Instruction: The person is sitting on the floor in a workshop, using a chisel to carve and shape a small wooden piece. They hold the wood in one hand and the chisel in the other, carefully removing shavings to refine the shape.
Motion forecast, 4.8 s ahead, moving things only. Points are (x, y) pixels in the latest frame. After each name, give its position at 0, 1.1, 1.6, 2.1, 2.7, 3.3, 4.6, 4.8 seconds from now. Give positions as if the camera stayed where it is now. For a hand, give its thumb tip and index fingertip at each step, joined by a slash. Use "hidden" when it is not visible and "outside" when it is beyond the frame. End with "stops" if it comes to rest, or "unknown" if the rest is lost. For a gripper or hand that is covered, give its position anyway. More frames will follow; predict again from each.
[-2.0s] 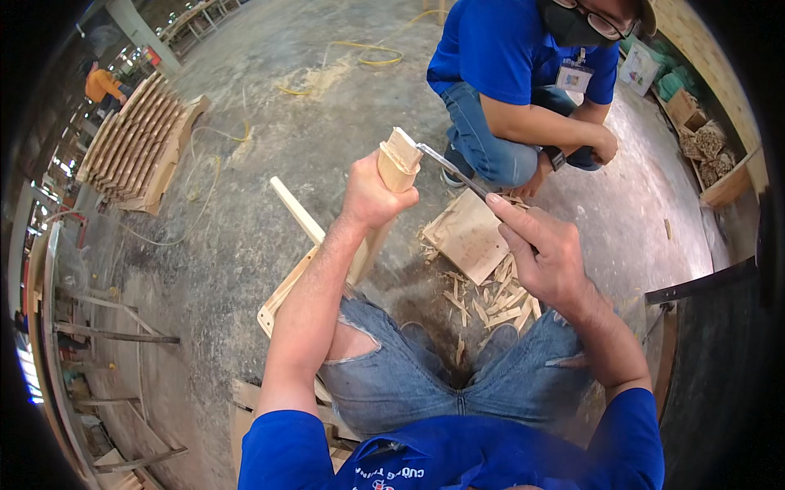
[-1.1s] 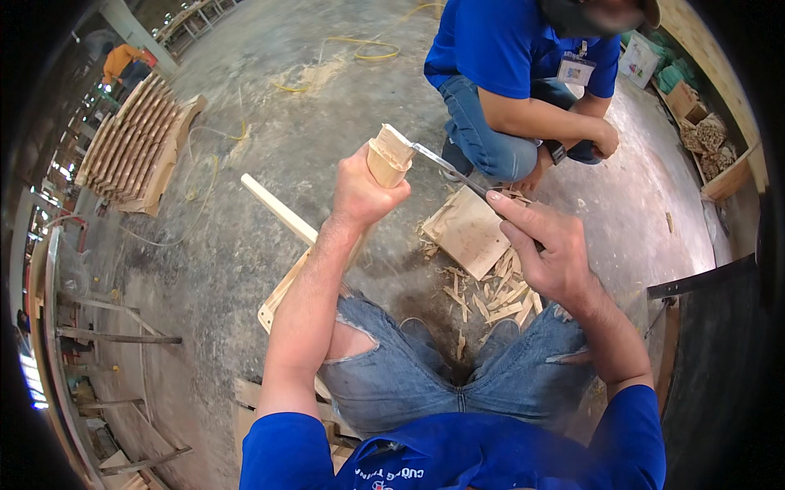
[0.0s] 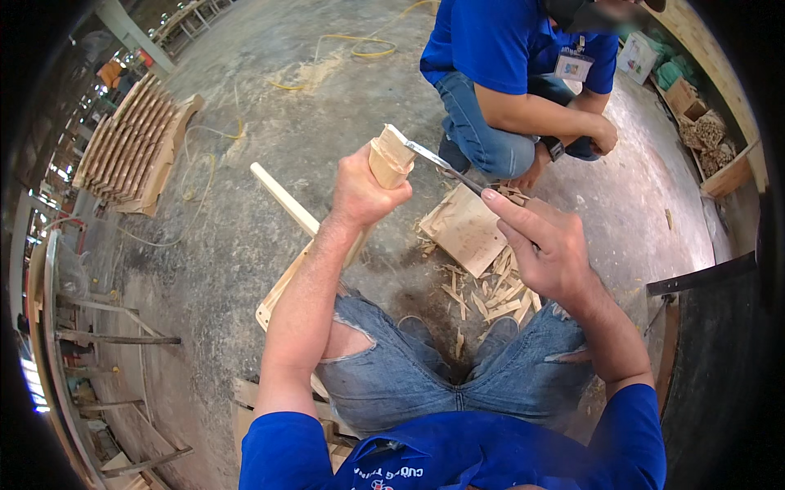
L-shaped wooden piece with tenon: (355, 250) (356, 243) (356, 248) (357, 250) (317, 229) (372, 244) (339, 190) (364, 240)
long chisel with dark handle: (464, 180) (452, 166) (476, 156) (451, 172) (479, 166) (467, 179) (497, 153) (477, 170)
right hand: (505, 227)/(487, 194) (496, 214)/(476, 178) (506, 209)/(496, 174) (491, 216)/(473, 181) (516, 210)/(501, 179) (506, 222)/(489, 190) (528, 198)/(520, 166) (513, 213)/(501, 180)

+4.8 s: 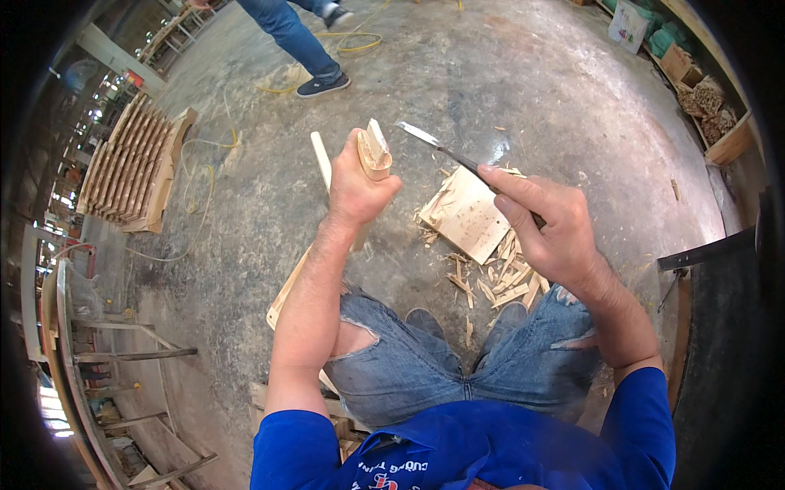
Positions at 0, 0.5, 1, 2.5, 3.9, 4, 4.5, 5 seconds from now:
L-shaped wooden piece with tenon: (359, 239) (371, 237) (362, 242) (374, 293) (358, 305) stops
long chisel with dark handle: (461, 159) (450, 178) (443, 180) (526, 247) (494, 256) (492, 253) (502, 257) (500, 256)
left hand: (391, 173)/(377, 152) (399, 175)/(382, 153) (390, 170)/(373, 154) (459, 262)/(453, 242) (455, 275)/(448, 266) stops
right hand: (504, 201)/(486, 167) (492, 224)/(474, 185) (488, 231)/(466, 189) (535, 265)/(531, 250) (511, 283)/(503, 269) stops

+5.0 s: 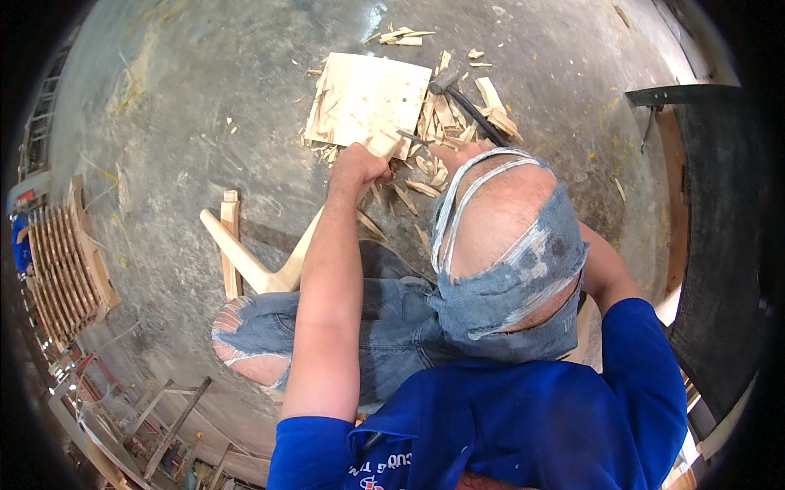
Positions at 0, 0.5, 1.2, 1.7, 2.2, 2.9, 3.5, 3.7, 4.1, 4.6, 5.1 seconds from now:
L-shaped wooden piece with tenon: (293, 266) (292, 263) (313, 261) (311, 264) (309, 265) (302, 265) (94, 163) (200, 210) (217, 256) (209, 298) (239, 286)
long chisel with dark handle: (422, 142) (420, 140) (434, 147) (433, 150) (434, 144) (390, 113) (123, 13) (128, 164) (153, 128) (134, 174) (184, 126)
left hand: (377, 179)/(365, 168) (375, 178)/(366, 170) (382, 177)/(368, 169) (381, 178)/(367, 169) (383, 174)/(368, 165) (356, 155)/(338, 142) (163, 142)/(129, 131) (162, 157)/(130, 135) (144, 190)/(124, 157) (142, 241)/(126, 167) (161, 190)/(176, 129)
right hand: (443, 171)/(436, 148) (440, 173)/(434, 151) (446, 173)/(440, 152) (452, 168)/(444, 149) (450, 161)/(442, 141) (493, 142)/(481, 122) unknown

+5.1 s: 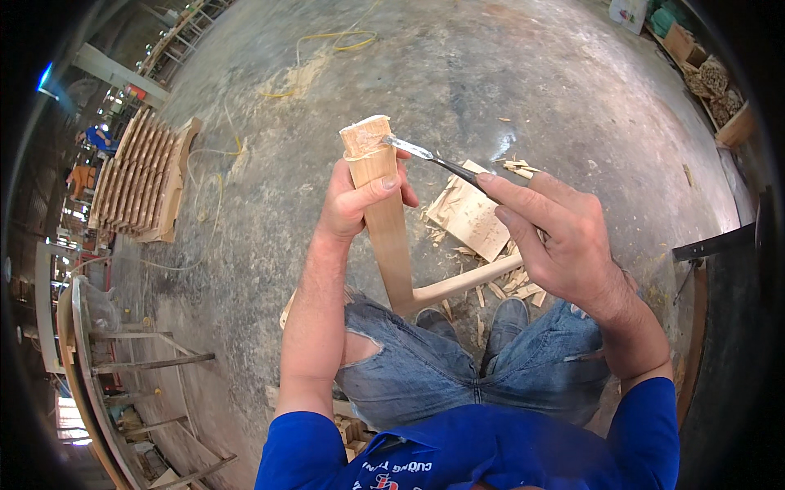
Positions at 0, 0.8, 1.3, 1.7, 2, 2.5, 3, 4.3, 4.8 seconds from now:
L-shaped wooden piece with tenon: (394, 267) (395, 234) (366, 221) (309, 217) (325, 226) (323, 209) (323, 211) (325, 211) (321, 219)
long chisel with dark handle: (456, 169) (465, 182) (463, 184) (479, 161) (488, 161) (439, 182) (426, 179) (415, 185) (394, 177)
left hand: (395, 184)/(404, 158) (409, 193)/(398, 173) (341, 171)/(338, 160) (347, 170)/(330, 151) (375, 171)/(350, 146) (352, 136)/(321, 118) (353, 129)/(325, 118) (343, 132)/(319, 119) (328, 123)/(306, 117)
right hand: (509, 215)/(488, 178) (523, 223)/(500, 187) (527, 224)/(499, 187) (533, 205)/(514, 168) (538, 214)/(526, 172) (502, 238)/(477, 191) (488, 238)/(457, 191) (475, 244)/(445, 197) (450, 233)/(419, 184)

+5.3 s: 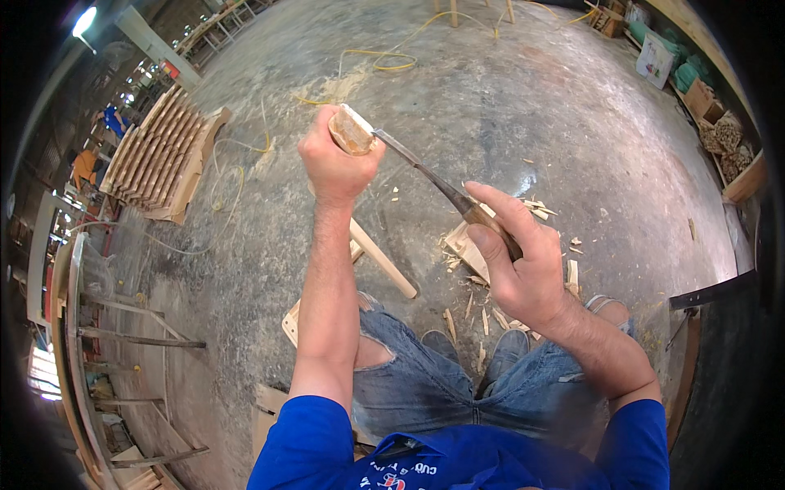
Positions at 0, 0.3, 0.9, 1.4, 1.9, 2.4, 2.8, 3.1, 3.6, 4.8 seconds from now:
L-shaped wooden piece with tenon: (356, 229) (356, 237) (386, 226) (376, 220) (351, 183) (315, 209) (326, 192) (328, 186) (317, 198) (413, 196)
long chisel with dark handle: (446, 189) (452, 186) (491, 197) (464, 205) (514, 189) (501, 181) (493, 184) (490, 187) (490, 182) (472, 201)
left hand: (366, 134)/(351, 125) (373, 132)/(351, 121) (412, 143)/(396, 125) (396, 146)/(384, 131) (430, 141)/(416, 125) (415, 133)/(396, 116) (425, 140)/(405, 118) (426, 142)/(407, 121) (409, 138)/(391, 119) (414, 163)/(400, 135)
right hand: (475, 233)/(474, 187) (479, 216)/(494, 194) (520, 248)/(518, 208) (502, 263)/(489, 217) (542, 238)/(535, 197) (536, 231)/(521, 203) (535, 236)/(513, 207) (531, 242)/(509, 213) (533, 235)/(507, 204) (513, 256)/(501, 219)

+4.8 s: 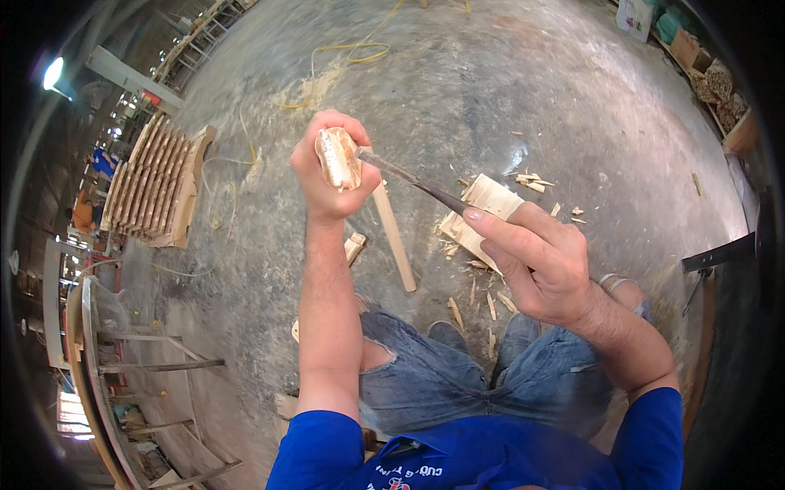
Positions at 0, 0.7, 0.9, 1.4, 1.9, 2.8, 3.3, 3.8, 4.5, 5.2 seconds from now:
L-shaped wooden piece with tenon: (380, 196) (357, 167) (363, 189) (376, 211) (374, 152) (379, 148) (408, 183) (375, 254) (360, 247) (377, 255)
long chisel with dark handle: (439, 195) (394, 225) (383, 226) (383, 211) (436, 173) (460, 184) (455, 183) (479, 163) (451, 182) (462, 179)
left hand: (377, 161)/(357, 135) (353, 161)/(334, 138) (347, 153)/(330, 136) (362, 150)/(343, 135) (317, 140)/(299, 125) (265, 132)/(285, 122) (289, 130)/(275, 135) (409, 167)/(396, 150) (393, 175)/(379, 149) (419, 179)/(405, 150)
right hand: (495, 247)/(471, 211) (448, 291)/(422, 236) (432, 296)/(408, 235) (426, 280)/(402, 222) (483, 223)/(464, 174) (503, 225)/(485, 181) (505, 226)/(489, 184) (525, 211)/(509, 176) (503, 231)/(476, 200) (517, 234)/(486, 201)

